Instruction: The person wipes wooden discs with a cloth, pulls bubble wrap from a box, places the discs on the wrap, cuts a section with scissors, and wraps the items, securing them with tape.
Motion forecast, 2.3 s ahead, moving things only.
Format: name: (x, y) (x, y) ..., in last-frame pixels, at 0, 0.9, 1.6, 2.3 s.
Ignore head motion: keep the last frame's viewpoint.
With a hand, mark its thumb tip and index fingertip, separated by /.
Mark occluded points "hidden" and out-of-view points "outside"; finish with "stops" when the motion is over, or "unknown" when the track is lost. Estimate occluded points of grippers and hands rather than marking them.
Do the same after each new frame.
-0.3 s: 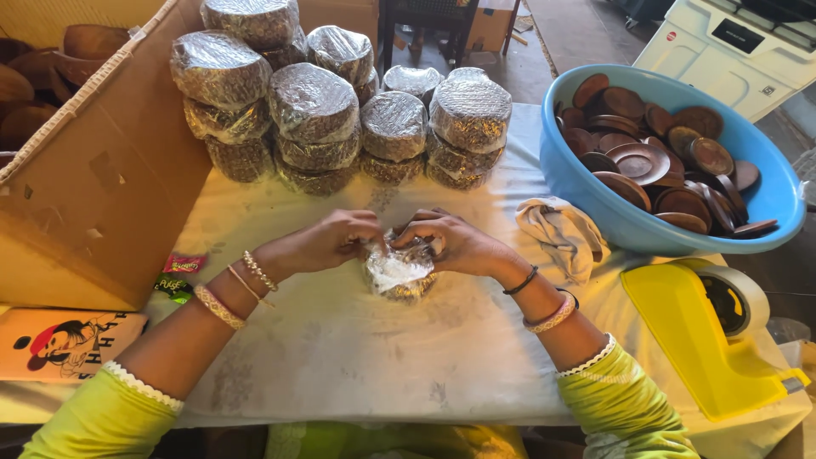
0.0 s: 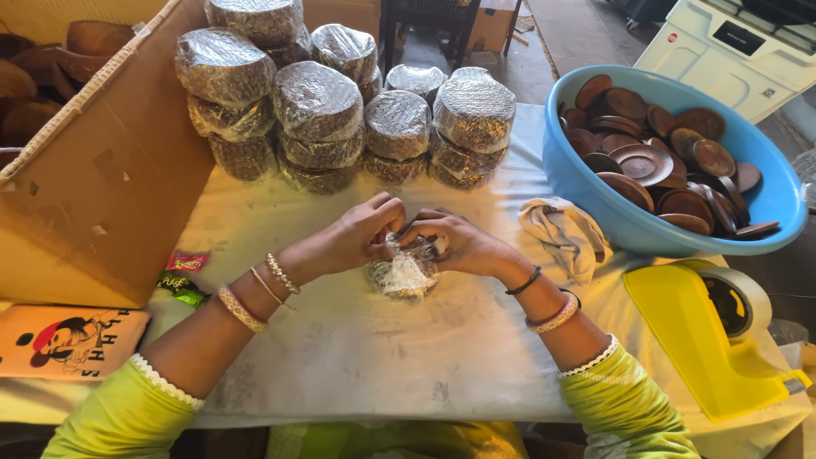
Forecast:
left hand: (400, 257)/(392, 228) (406, 275)/(394, 263) (407, 259)/(399, 229) (406, 245)/(402, 234)
right hand: (426, 273)/(402, 247) (429, 272)/(401, 246) (429, 267)/(414, 243) (420, 260)/(413, 225)

